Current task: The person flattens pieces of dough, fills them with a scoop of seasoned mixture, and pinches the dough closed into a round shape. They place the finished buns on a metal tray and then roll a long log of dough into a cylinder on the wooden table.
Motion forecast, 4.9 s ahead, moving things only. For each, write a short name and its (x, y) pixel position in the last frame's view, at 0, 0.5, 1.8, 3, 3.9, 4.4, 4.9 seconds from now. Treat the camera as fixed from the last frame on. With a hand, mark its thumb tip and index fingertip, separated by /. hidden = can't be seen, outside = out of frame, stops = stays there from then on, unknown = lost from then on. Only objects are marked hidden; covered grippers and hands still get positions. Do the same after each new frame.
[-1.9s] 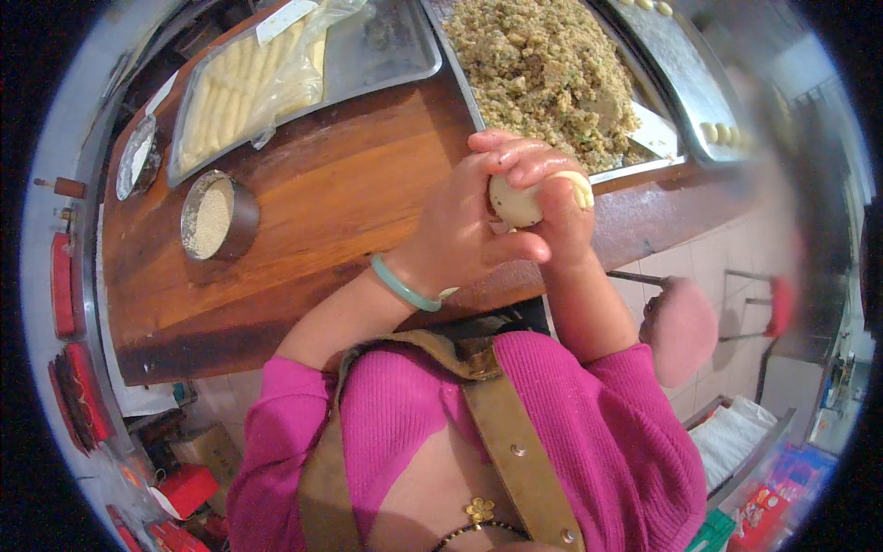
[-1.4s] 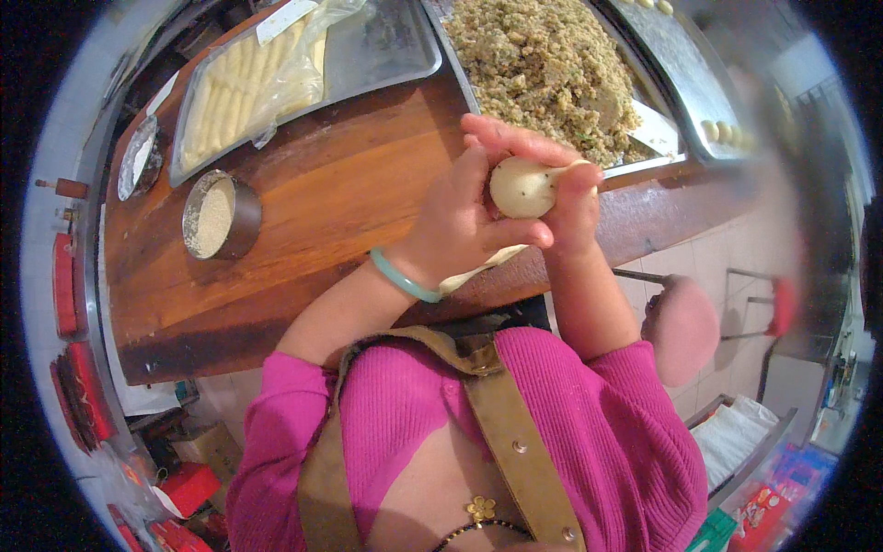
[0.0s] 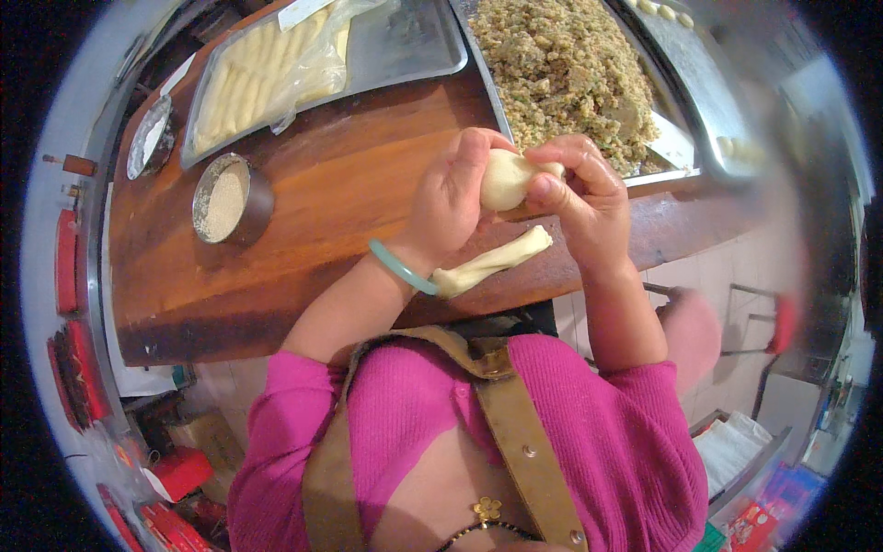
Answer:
round filled dough bun: (506, 179) (480, 171) (454, 174) (501, 177) (702, 104) stops
small dough nub: hidden hidden (492, 173) (475, 218) stops
left hand: (494, 150)/(502, 134) (451, 141)/(480, 143) (413, 146)/(454, 148) (461, 141)/(492, 148) (451, 152)/(458, 158) (478, 192)/(487, 192) (511, 269)/(520, 251)
right hand: (531, 175)/(533, 151) (504, 168)/(508, 161) (468, 180)/(476, 167) (526, 185)/(496, 160) (698, 108)/(702, 92) (565, 239)/(555, 226) (520, 265)/(519, 210)

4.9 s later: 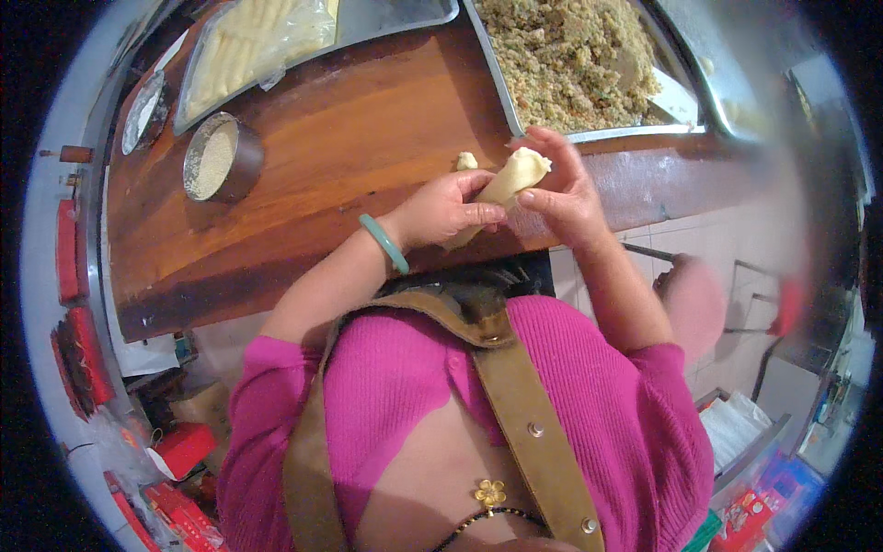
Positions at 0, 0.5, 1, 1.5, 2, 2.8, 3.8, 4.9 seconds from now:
long log of dough: (497, 193) (475, 212) (465, 228) stops
dough piece formed into a bun: hidden hidden (491, 146) (422, 159) (401, 183) hidden (400, 177) (519, 116)
left hand: (503, 214)/(513, 197) (490, 193)/(502, 191) (481, 177)/(477, 130) (421, 161)/(426, 149) (393, 193)/(385, 158) (450, 181)/(443, 119) (392, 158)/(389, 138) (521, 102)/(531, 93)
right hand: (512, 207)/(511, 151) (479, 177)/(485, 157) (506, 151)/(510, 115) (470, 162)/(462, 143) (402, 177)/(401, 171) (546, 102)/(568, 78) (574, 63)/(575, 67) (569, 44)/(572, 60)

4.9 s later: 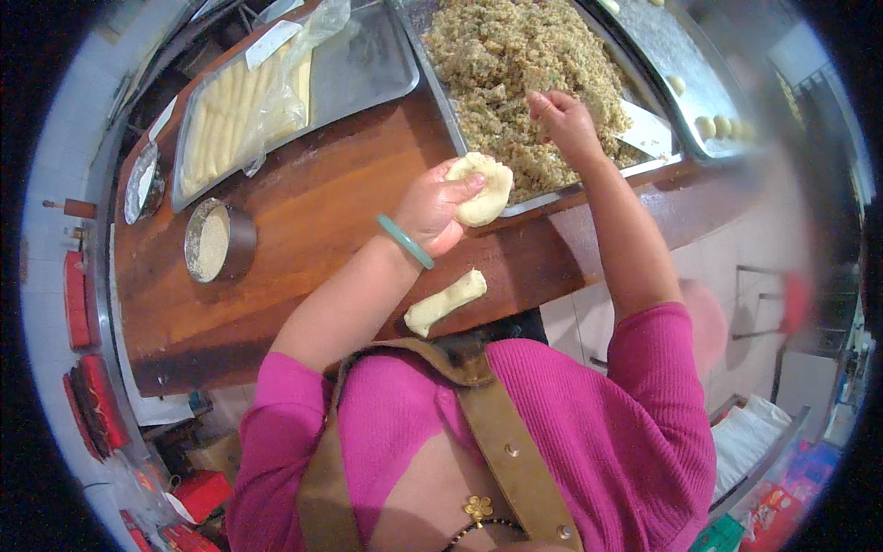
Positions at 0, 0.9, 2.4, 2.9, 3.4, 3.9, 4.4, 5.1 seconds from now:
dough piece formed into a bun: (481, 189) (485, 126) (476, 147) (504, 149) (557, 153) (515, 144) (484, 158) (474, 186)
left hand: (482, 176)/(493, 162) (474, 93)/(482, 87) (461, 106)/(480, 113) (507, 109)/(512, 113) (541, 96)/(553, 103) (484, 108)/(520, 120) (441, 133)/(493, 151) (438, 166)/(483, 168)
right hand: (531, 98)/(536, 113) (493, 145)/(499, 125) (508, 142)/(516, 101) (523, 125)/(532, 82) (610, 111)/(547, 92) (501, 171)/(518, 110) (454, 186)/(464, 131) (460, 170)/(453, 143)

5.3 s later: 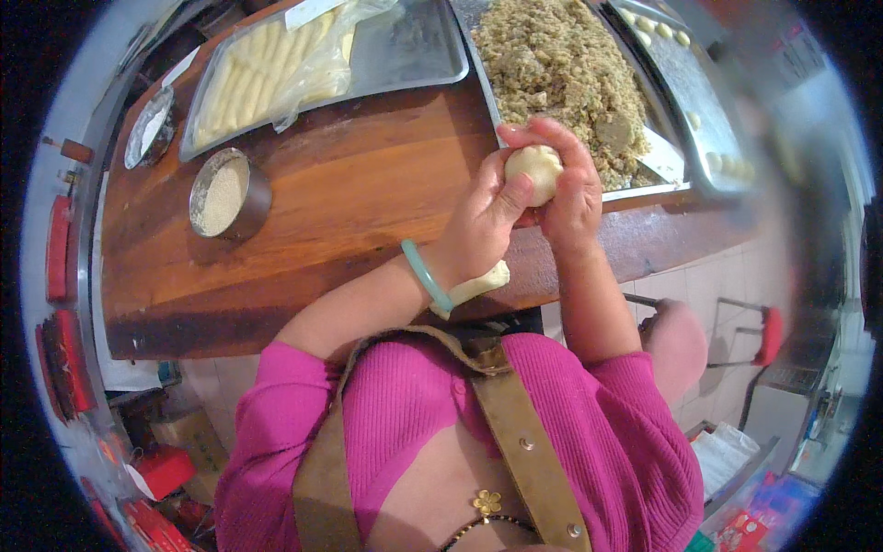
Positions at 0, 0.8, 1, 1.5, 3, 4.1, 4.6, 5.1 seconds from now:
dough piece formed into a bun: (534, 174) (572, 165) (575, 167) (572, 176) (560, 189) (491, 167) (469, 162) (462, 160)
left hand: (511, 162)/(537, 154) (579, 189)/(568, 151) (587, 198)/(569, 149) (578, 205)/(567, 166) (559, 201)/(558, 174) (470, 130)/(500, 143) (456, 140)/(479, 139) (423, 124)/(465, 132)
right hand: (557, 165)/(532, 131) (604, 155)/(589, 107) (594, 158)/(585, 111) (588, 161)/(556, 149) (627, 169)/(544, 164) (519, 168)/(519, 152) (497, 166)/(502, 152) (486, 170)/(492, 155)

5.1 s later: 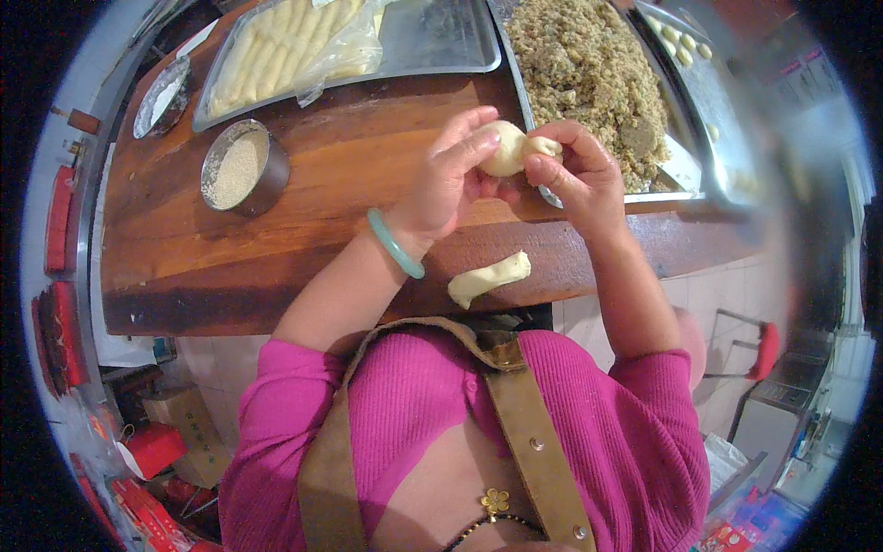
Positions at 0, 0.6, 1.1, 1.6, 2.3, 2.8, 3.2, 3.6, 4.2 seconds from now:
dough piece formed into a bun: (502, 149) (491, 155) (457, 166) (514, 175) (569, 182) (552, 193) (536, 193) (541, 195) (509, 170)
small dough nub: hidden (531, 162) (502, 214) (509, 219) stops
left hand: (467, 108)/(505, 122) (463, 119)/(492, 131) (435, 121)/(466, 156) (490, 125)/(522, 142) (539, 166)/(565, 170) (525, 180)/(550, 166) (533, 198)/(539, 160) (556, 233)/(558, 165) (502, 169)/(515, 134)
right hand: (526, 162)/(532, 147) (516, 169)/(524, 152) (507, 216)/(493, 200) (541, 184)/(515, 152) (546, 188)/(541, 152) (536, 198)/(527, 163) (554, 184)/(509, 162) (566, 204)/(515, 144) (546, 185)/(546, 161)

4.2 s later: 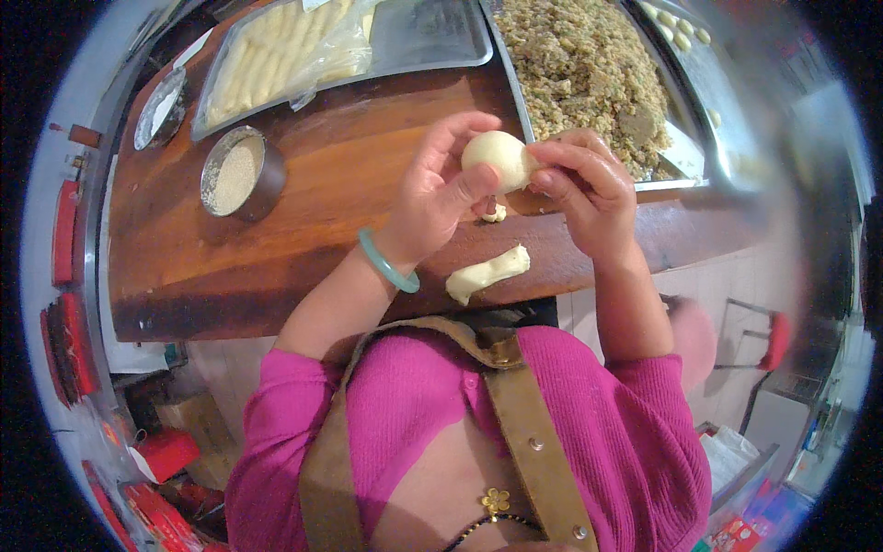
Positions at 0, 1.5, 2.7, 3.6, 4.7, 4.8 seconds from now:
dough piece formed into a bun: (495, 163) (492, 200) (515, 185) (553, 157) (723, 132) (725, 134)
left hand: (484, 162)/(501, 126) (492, 149)/(514, 188) (503, 205)/(516, 150) (506, 206)/(504, 196) (441, 179)/(448, 174) (443, 176)/(449, 172)
right hand: (535, 176)/(534, 152) (529, 215)/(508, 190) (524, 180)/(490, 179) (582, 175)/(558, 133) (725, 133)/(726, 116) (729, 127)/(733, 112)

